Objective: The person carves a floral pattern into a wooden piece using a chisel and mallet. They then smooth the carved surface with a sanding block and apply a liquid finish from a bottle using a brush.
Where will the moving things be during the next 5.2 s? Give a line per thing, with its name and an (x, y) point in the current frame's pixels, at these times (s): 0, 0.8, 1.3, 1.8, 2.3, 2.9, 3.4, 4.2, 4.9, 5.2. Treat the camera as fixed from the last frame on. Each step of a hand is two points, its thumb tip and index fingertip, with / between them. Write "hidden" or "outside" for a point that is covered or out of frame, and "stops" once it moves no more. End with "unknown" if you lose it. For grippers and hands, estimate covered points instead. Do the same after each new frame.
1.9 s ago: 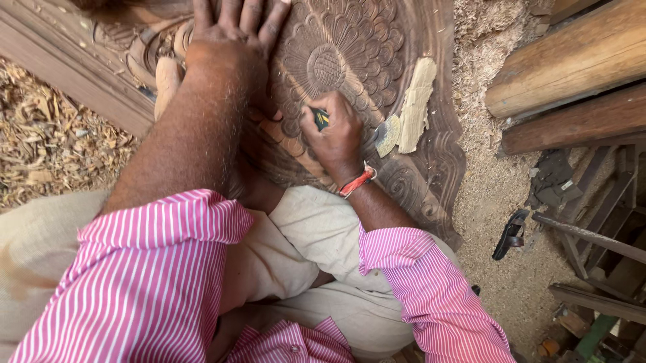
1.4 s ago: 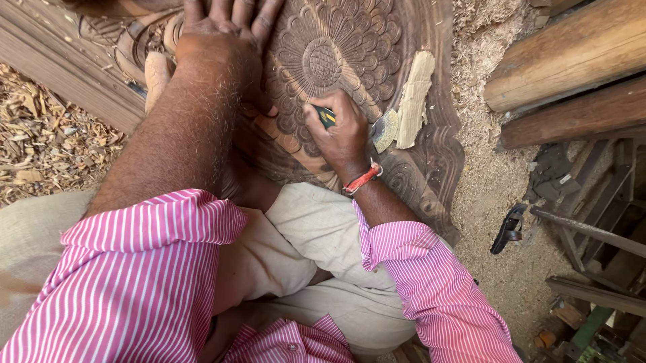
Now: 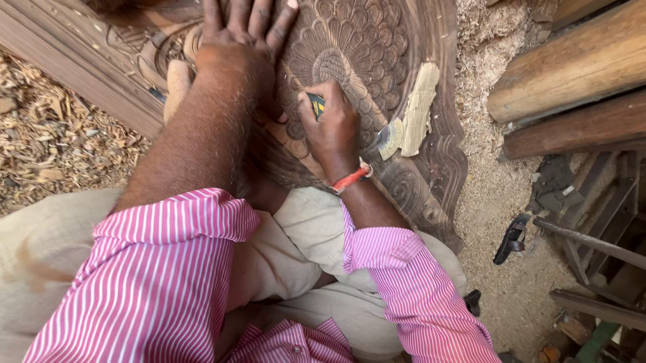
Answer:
green and yellow sanding disc piece: (316, 105) (299, 89) (306, 97) (297, 83) (316, 74) (301, 71) (336, 72) (416, 93) (402, 92) (398, 88)
left hand: (282, 122)/(292, 0) (276, 119)/(294, 2) (280, 113)/outside (279, 111)/outside (277, 74)/(296, 1) (273, 62)/outside (281, 115)/(297, 1) (291, 119)/outside stops
right hand: (301, 95)/(312, 90) (292, 82)/(301, 72) (300, 95)/(304, 84) (291, 81)/(297, 72) (310, 67)/(318, 52) (296, 71)/(303, 55) (334, 73)/(333, 56) (402, 102)/(422, 78) (392, 112)/(395, 95) (386, 104)/(391, 88)

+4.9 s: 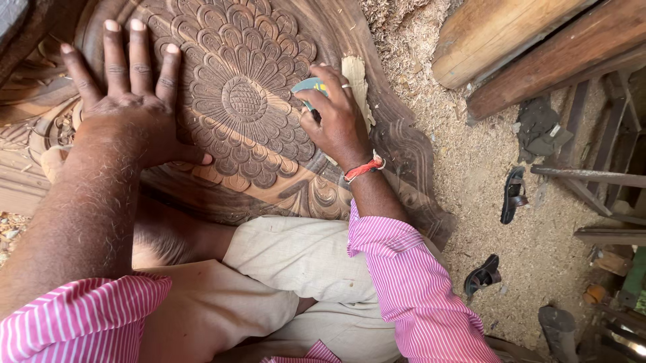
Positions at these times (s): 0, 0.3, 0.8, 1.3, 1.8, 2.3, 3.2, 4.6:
green and yellow sanding disc piece: (309, 89) (306, 85) (314, 79) (320, 77) (318, 77) (311, 80) (312, 100) (311, 106)
right hand: (309, 112)/(302, 95) (303, 105)/(298, 88) (314, 100)/(302, 91) (316, 97)/(308, 84) (317, 99)/(308, 86) (311, 99)/(299, 90) (312, 122)/(301, 108) (311, 110)/(314, 92)

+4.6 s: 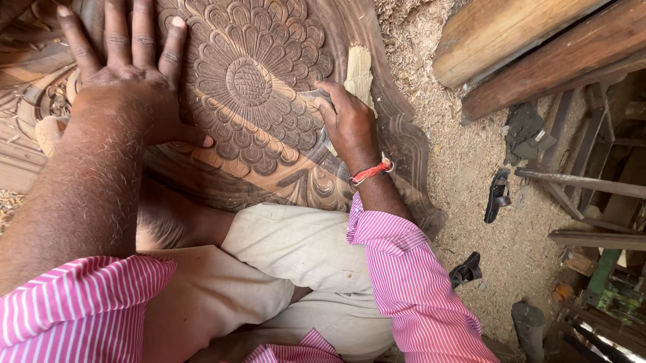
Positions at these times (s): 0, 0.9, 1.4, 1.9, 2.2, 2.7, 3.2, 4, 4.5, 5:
green and yellow sanding disc piece: (316, 97) (318, 97) (325, 114) (321, 124) (317, 131) (305, 123) (318, 134) (316, 155) (313, 166) (292, 175)
left hand: (213, 135)/(178, 14) (211, 132)/(177, 10) (214, 134)/(180, 14) (213, 140)/(182, 24) (211, 142)/(178, 24) (209, 135)/(178, 25) (206, 142)/(177, 24) (223, 133)/(188, 14) (181, 88)/(197, 16) (189, 101)/(180, 15)
right hand: (316, 101)/(320, 83) (328, 106)/(324, 93) (322, 112)/(329, 103) (317, 120)/(325, 111) (314, 124)/(320, 113) (309, 126)/(306, 110) (313, 132)/(319, 122) (314, 160)/(310, 152) (309, 167)/(307, 161) (283, 178)/(282, 173)

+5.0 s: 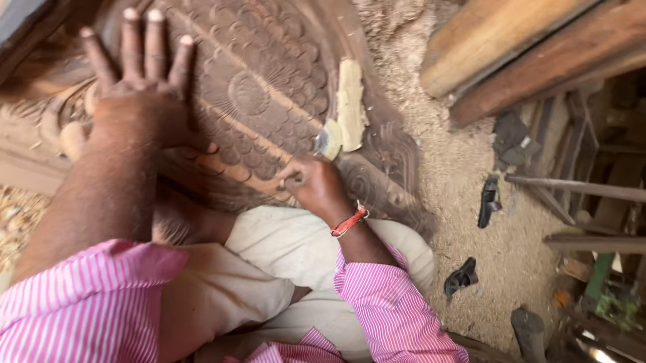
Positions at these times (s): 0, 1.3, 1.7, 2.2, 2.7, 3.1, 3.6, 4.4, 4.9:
green and yellow sanding disc piece: (293, 178) (282, 177) (288, 158) (283, 175) (272, 175) (253, 174) (236, 178) (250, 175) (253, 176)
left hand: (196, 111)/(189, 33) (211, 144)/(179, 34) (210, 142)/(181, 35) (190, 116)/(185, 39) (211, 149)/(183, 41) (210, 152)/(180, 42) (209, 152)/(176, 43) (206, 154)/(173, 41) (208, 155)/(175, 38)
right hand: (284, 181)/(283, 176) (278, 177)/(271, 172) (282, 161)/(282, 141) (274, 171)/(282, 158) (267, 179)/(270, 162) (244, 180)/(240, 162) (239, 182)/(235, 170) (256, 171)/(252, 166) (244, 178)/(248, 168)

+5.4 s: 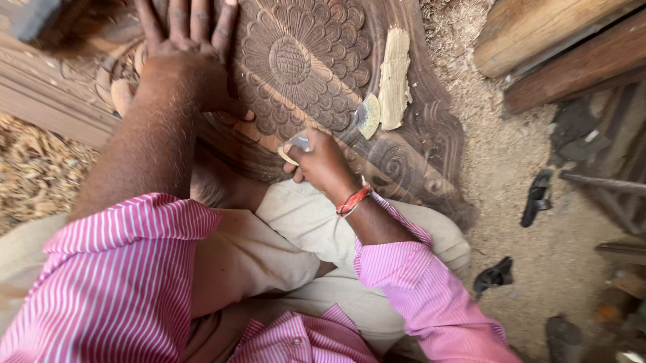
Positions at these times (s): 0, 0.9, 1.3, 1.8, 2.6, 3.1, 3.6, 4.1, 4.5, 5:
green and yellow sanding disc piece: (295, 148) (277, 137) (270, 127) (296, 101) (328, 71) (294, 119) (281, 104) (283, 71) (263, 89) (247, 96)
left hand: (252, 117)/(232, 0) (219, 92)/(234, 3) (218, 91)/(232, 0) (216, 92)/(234, 1) (243, 94)/(241, 47) (303, 213)/(295, 201) (308, 254)/(299, 235) (317, 231)/(310, 212) (322, 230)/(316, 213) (373, 198)/(366, 196)
right hand: (287, 148)/(289, 149) (279, 137)/(286, 129) (270, 128)/(279, 123) (289, 101)/(300, 102) (331, 78)/(325, 65) (294, 127)/(287, 107) (301, 123)/(268, 101) (311, 100)/(270, 67) (274, 95)/(264, 81) (252, 102)/(251, 87)

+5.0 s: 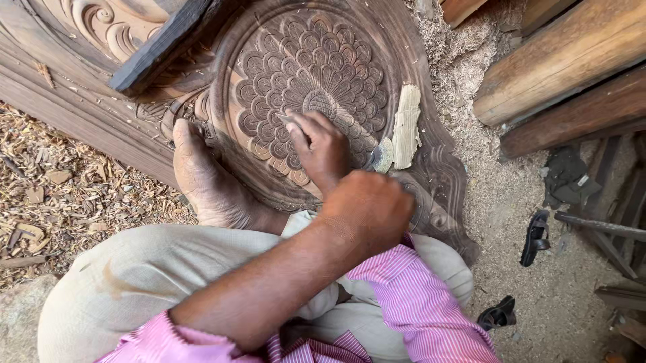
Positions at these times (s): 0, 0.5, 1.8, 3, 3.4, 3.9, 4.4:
green and yellow sanding disc piece: (286, 120) (272, 136) (285, 118) (283, 118) (289, 101) (278, 102) hidden
left hand: (391, 214)/(384, 213) (392, 218)/(389, 214) (414, 204)/(413, 198) (390, 163)/(390, 153) (385, 157)/(380, 150) (244, 50)/(252, 23) (235, 30)/(239, 7)
right hand: (290, 125)/(289, 113) (275, 134)/(278, 131) (285, 121)/(292, 114) (284, 120)/(288, 116) (294, 101)/(289, 94) (277, 103)/(281, 99) (287, 94)/(287, 94)

